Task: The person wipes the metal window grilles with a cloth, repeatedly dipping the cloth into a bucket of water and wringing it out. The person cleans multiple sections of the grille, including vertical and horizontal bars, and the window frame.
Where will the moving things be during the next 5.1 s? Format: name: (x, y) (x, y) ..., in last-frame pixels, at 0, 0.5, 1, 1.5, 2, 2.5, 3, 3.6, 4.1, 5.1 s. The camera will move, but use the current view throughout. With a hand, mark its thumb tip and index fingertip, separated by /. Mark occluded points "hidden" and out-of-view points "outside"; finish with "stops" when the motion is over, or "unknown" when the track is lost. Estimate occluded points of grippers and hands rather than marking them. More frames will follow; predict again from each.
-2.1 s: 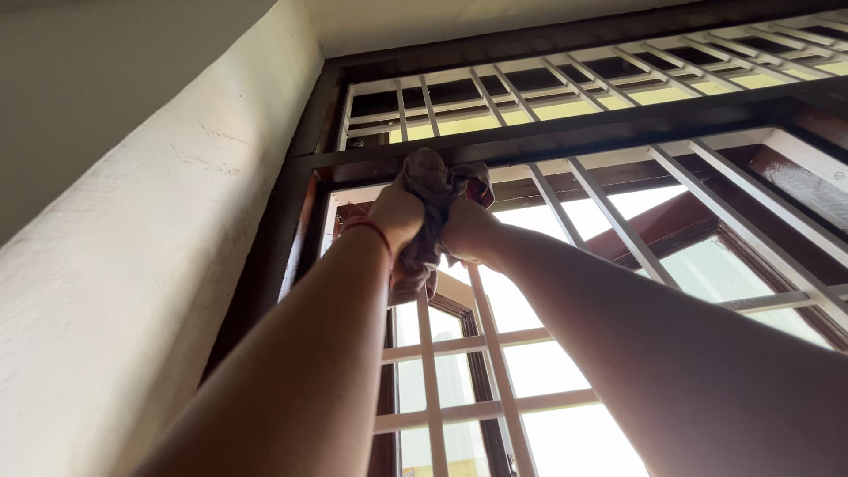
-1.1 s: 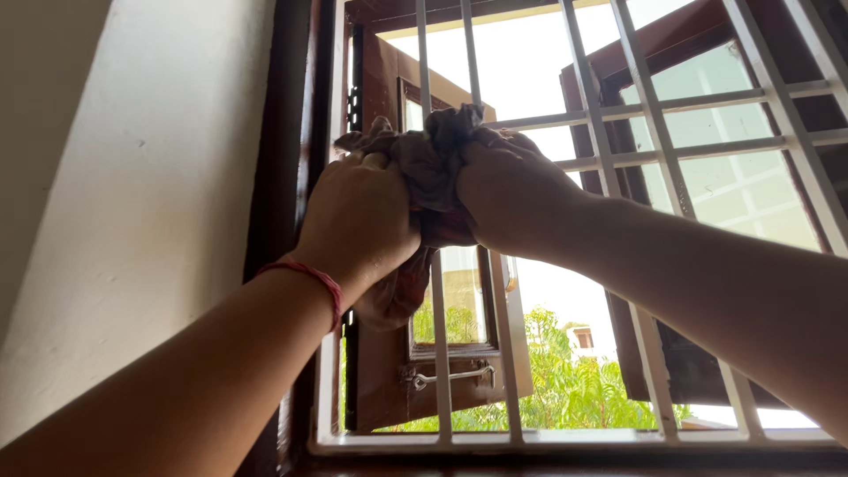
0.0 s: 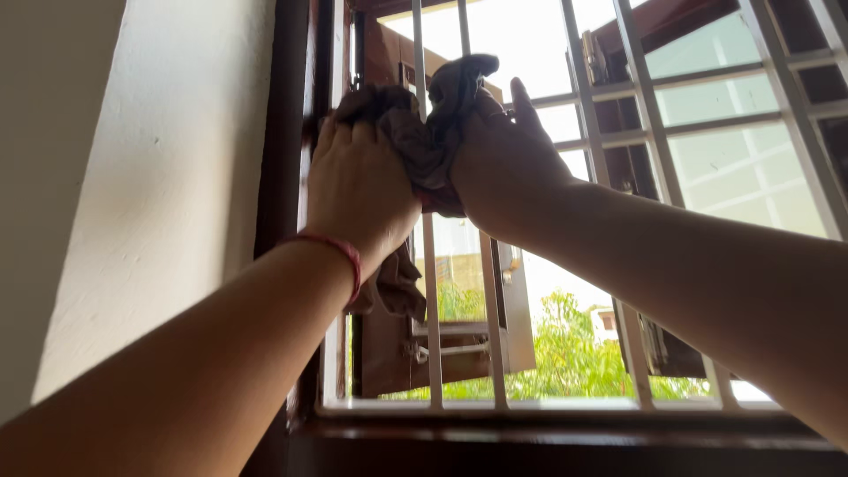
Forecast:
brown cleaning cloth: (417, 159) (397, 183) (421, 135) (416, 166) (372, 156) (321, 291) (292, 103) outside outside outside
left hand: (419, 176)/(382, 146) (416, 145)/(411, 144) (398, 154)/(385, 148) (360, 185)/(355, 182) (334, 150)/(320, 84) (240, 336)/(242, 274) (246, 25)/(240, 35) (331, 11)/outside outside (334, 34)/outside
right hand: (463, 180)/(457, 133) (443, 148)/(451, 138) (449, 146)/(412, 103) (464, 184)/(477, 181) (361, 253)/(363, 252) (358, 392)/(364, 377) (350, 78)/(360, 100) (347, 3)/(336, 6) outside (372, 76)/(361, 89)

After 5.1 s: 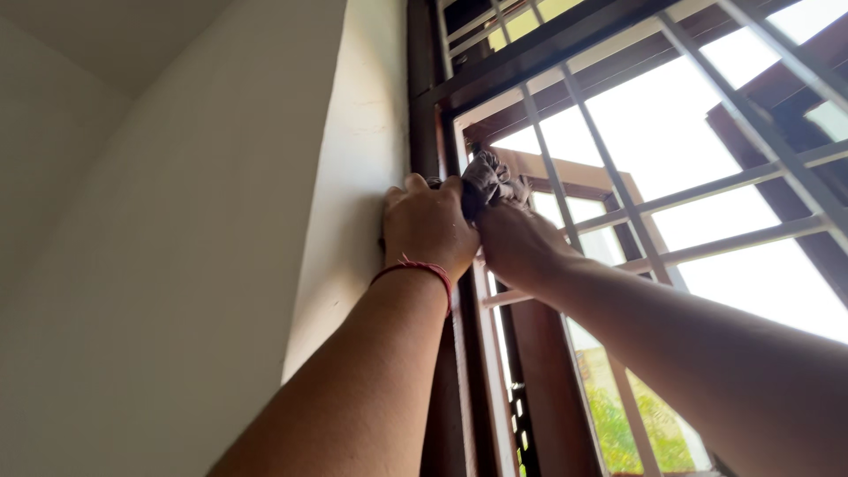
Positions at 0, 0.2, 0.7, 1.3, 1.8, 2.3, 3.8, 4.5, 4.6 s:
brown cleaning cloth: (482, 188) (473, 212) (470, 292) (487, 470) outside outside outside outside outside
left hand: (462, 224)/(449, 195) (483, 256)/(450, 222) (464, 334)/(448, 292) outside/(478, 459) outside outside outside outside outside
right hand: (488, 235)/(481, 244) (482, 267)/(482, 264) (503, 346)/(490, 345) outside outside outside outside outside outside

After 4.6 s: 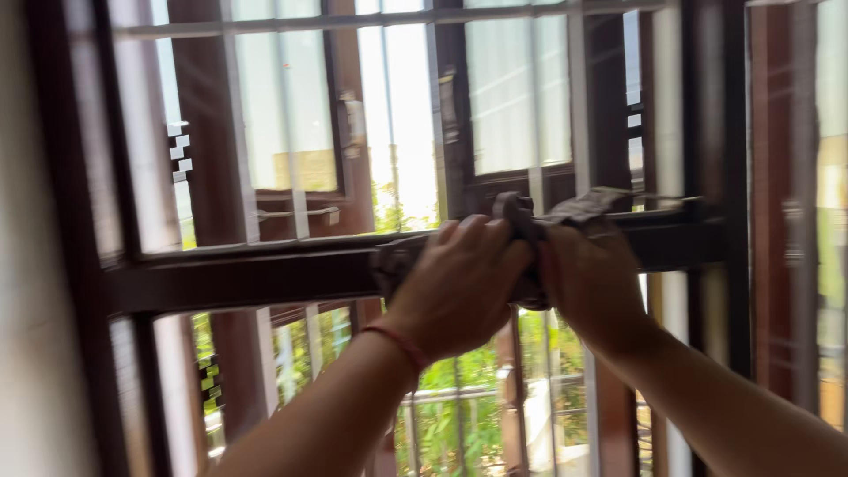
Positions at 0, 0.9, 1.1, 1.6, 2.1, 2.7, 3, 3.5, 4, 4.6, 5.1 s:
brown cleaning cloth: (527, 238) (635, 339) (622, 403) outside outside hidden hidden hidden hidden hidden hidden
left hand: (507, 293)/(523, 257) (617, 371)/(625, 353) (607, 426)/(607, 411) outside outside unknown
right hand: (542, 242)/(546, 240) (639, 367)/(657, 331) (618, 423)/(631, 401) outside outside unknown

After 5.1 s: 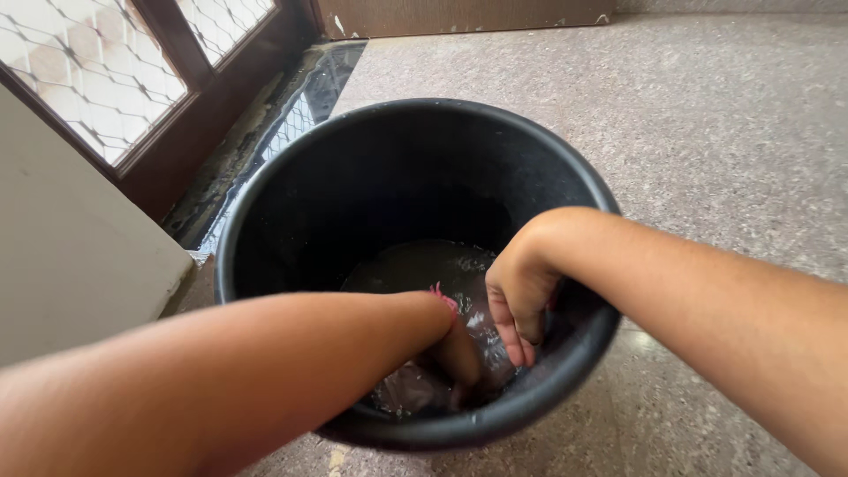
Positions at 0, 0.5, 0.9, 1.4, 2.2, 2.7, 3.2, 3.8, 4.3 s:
brown cleaning cloth: (477, 364) (497, 334) (470, 325) (472, 205) (459, 137) (466, 137) (436, 104) (474, 71) (488, 66)
left hand: (443, 394)/(447, 380) (454, 324)/(447, 315) (447, 299)/(442, 291) (417, 160)/(411, 189) (414, 92)/(464, 88) (397, 88)/(486, 144) (392, 58)/(463, 77) (460, 40)/(432, 33) (491, 65)/(478, 43)
right hand: (540, 343)/(521, 357) (519, 269)/(493, 250) (510, 306)/(483, 249) (482, 184)/(470, 170) (437, 11)/(422, 78) (405, 23)/(439, 36) (370, 49)/(403, 77) (513, 57)/(481, 65) (454, 69)/(403, 104)

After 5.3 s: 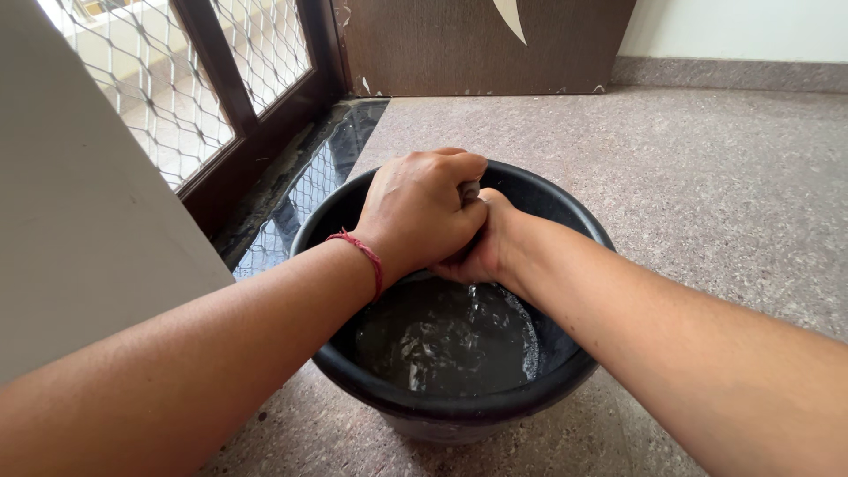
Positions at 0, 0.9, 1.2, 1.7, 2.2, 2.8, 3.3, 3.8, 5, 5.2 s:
brown cleaning cloth: (469, 196) (477, 173) (506, 80) hidden hidden hidden hidden hidden hidden hidden
left hand: (475, 200)/(463, 194) (459, 129)/(445, 147) (482, 39)/(479, 48) unknown
right hand: (450, 194)/(418, 204) (499, 131)/(477, 150) (563, 12)/(536, 47) unknown

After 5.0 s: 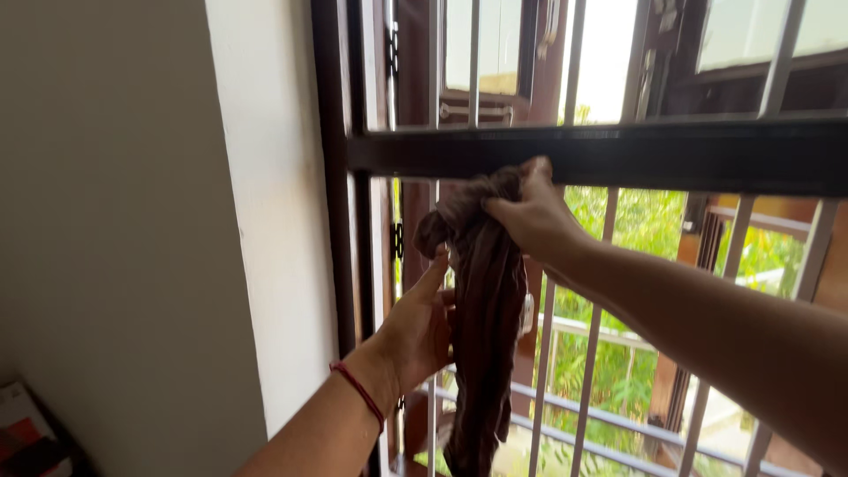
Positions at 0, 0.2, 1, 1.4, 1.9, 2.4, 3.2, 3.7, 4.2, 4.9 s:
brown cleaning cloth: (485, 298) (481, 359) (644, 348) (718, 338) (604, 270) (602, 278) (563, 326) (572, 343) (580, 308) (564, 317)
brown wooden window shutter with glass pane: (457, 331) (457, 331) (457, 331) (504, 304) (508, 307) (504, 305) (500, 313) (500, 318) (505, 317) (492, 318)
left hand: (448, 246)/(492, 292) (467, 281)/(476, 301) (561, 292)/(559, 284) (571, 268)/(577, 288) (556, 287)/(552, 296) (557, 313)/(544, 315) (553, 331)/(544, 334) (560, 344)/(549, 341) (560, 342)/(557, 346) (546, 347)/(546, 348)
right hand: (487, 199)/(510, 184) (470, 253)/(484, 253) (744, 270)/(729, 291) (752, 257)/(733, 255) (629, 246)/(621, 248) (636, 263)/(630, 255) (574, 302)/(572, 301) (567, 335)/(564, 330) (582, 294)/(591, 285) (576, 311)/(579, 293)

